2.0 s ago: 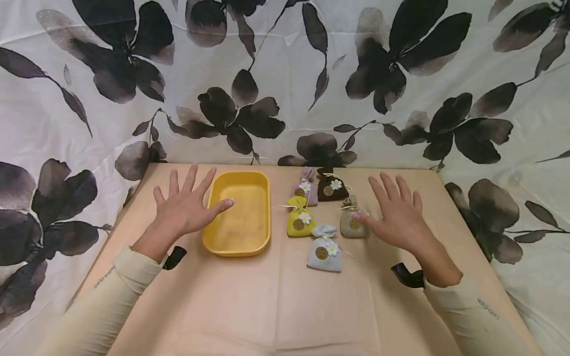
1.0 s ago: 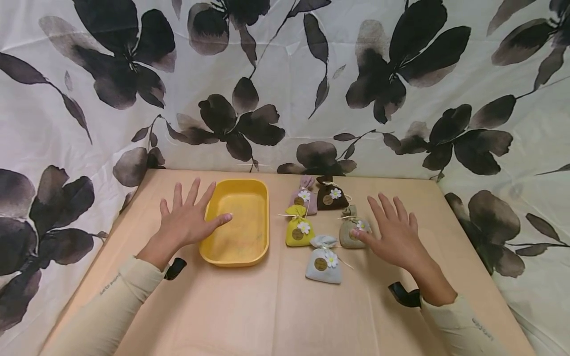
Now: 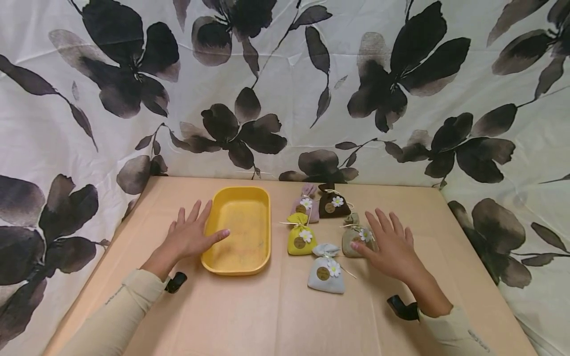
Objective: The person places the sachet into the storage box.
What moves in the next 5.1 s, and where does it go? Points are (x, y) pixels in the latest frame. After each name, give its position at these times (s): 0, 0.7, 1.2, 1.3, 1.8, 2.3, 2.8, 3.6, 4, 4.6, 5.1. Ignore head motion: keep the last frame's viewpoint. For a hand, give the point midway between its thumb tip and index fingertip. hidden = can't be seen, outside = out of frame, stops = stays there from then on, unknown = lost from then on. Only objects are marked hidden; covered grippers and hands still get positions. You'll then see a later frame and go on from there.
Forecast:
olive-gray fabric sachet: (355, 240) (355, 240) (355, 240) (355, 240) (356, 240) (355, 239) (356, 240) (353, 235) (345, 229) (326, 220) (311, 214)
left hand: (225, 216) (216, 215) (214, 222) stops

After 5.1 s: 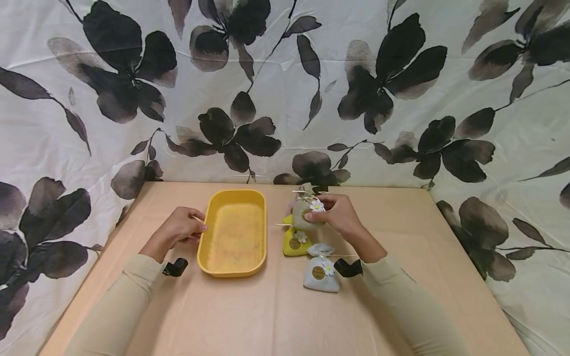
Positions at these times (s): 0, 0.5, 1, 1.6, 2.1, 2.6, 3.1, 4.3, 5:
olive-gray fabric sachet: (305, 212) (297, 209) (288, 207) (277, 204) (265, 202) (254, 202) (241, 201) (228, 198) (226, 201)
right hand: (315, 210) (305, 207) (295, 205) (283, 200) (273, 199) (261, 200) (250, 198) (236, 194) (234, 200)

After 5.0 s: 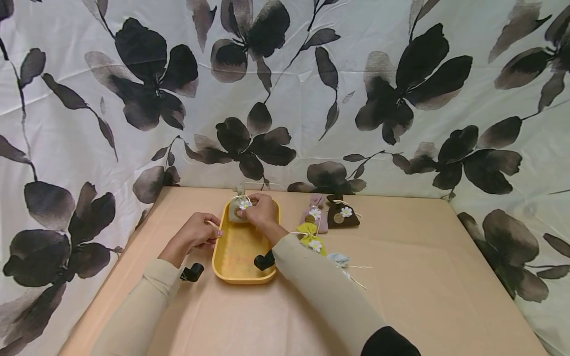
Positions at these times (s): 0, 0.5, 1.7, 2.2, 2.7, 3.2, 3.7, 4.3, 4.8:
pale blue fabric sachet: (341, 269) (341, 269) (341, 269) (341, 269) (341, 269) (341, 287) (339, 286) (339, 283) (336, 269)
right hand: (248, 207) (248, 210) (292, 208) (338, 234) (366, 266) (353, 281) (350, 284) (349, 281) (349, 268)

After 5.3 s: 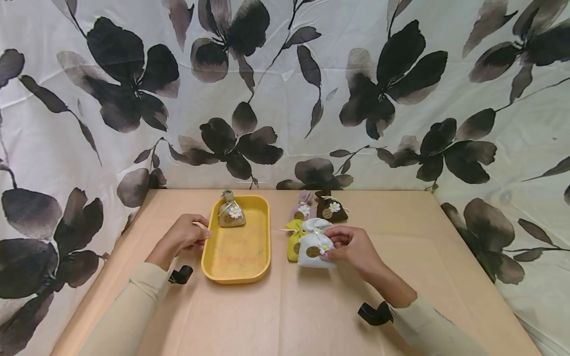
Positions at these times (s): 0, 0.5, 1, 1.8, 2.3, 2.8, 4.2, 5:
pale blue fabric sachet: (315, 247) (305, 239) (286, 232) (264, 223) (254, 218) (249, 212) stops
right hand: (330, 248) (319, 239) (300, 232) (279, 222) (268, 217) (261, 211) stops

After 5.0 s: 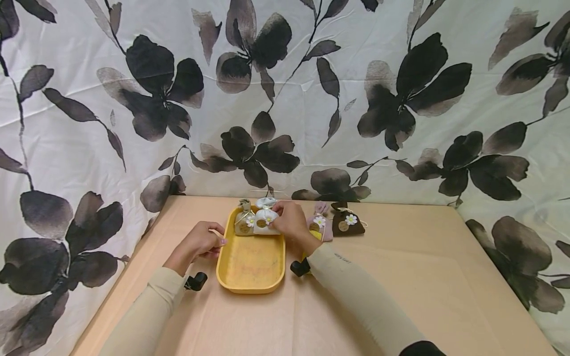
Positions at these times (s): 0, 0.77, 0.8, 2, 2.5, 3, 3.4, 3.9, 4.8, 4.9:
yellow fabric sachet: (314, 236) (314, 236) (314, 236) (314, 236) (314, 236) (314, 236) (322, 264) (322, 263) (326, 260) (326, 261)
right hand: (277, 220) (278, 219) (279, 219) (314, 226) (326, 236) (328, 251) (327, 257) (327, 257) (331, 251) (331, 251)

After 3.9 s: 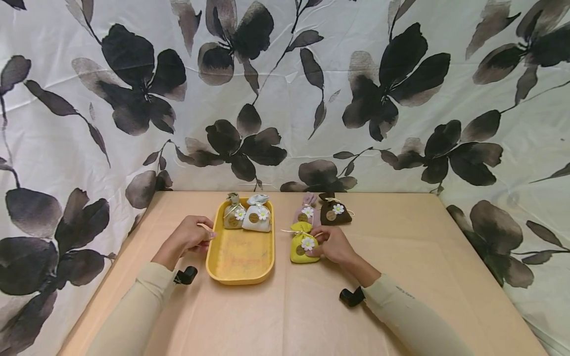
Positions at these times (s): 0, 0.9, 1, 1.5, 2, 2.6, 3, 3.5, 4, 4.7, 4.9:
yellow fabric sachet: (304, 246) (307, 243) (307, 244) (306, 241) (305, 237) (299, 232) (295, 226) (287, 226) (274, 230) (264, 231) (260, 232)
right hand: (316, 247) (319, 241) (319, 240) (318, 237) (317, 233) (315, 229) (308, 224) (304, 224) (298, 223) (286, 222) (283, 222)

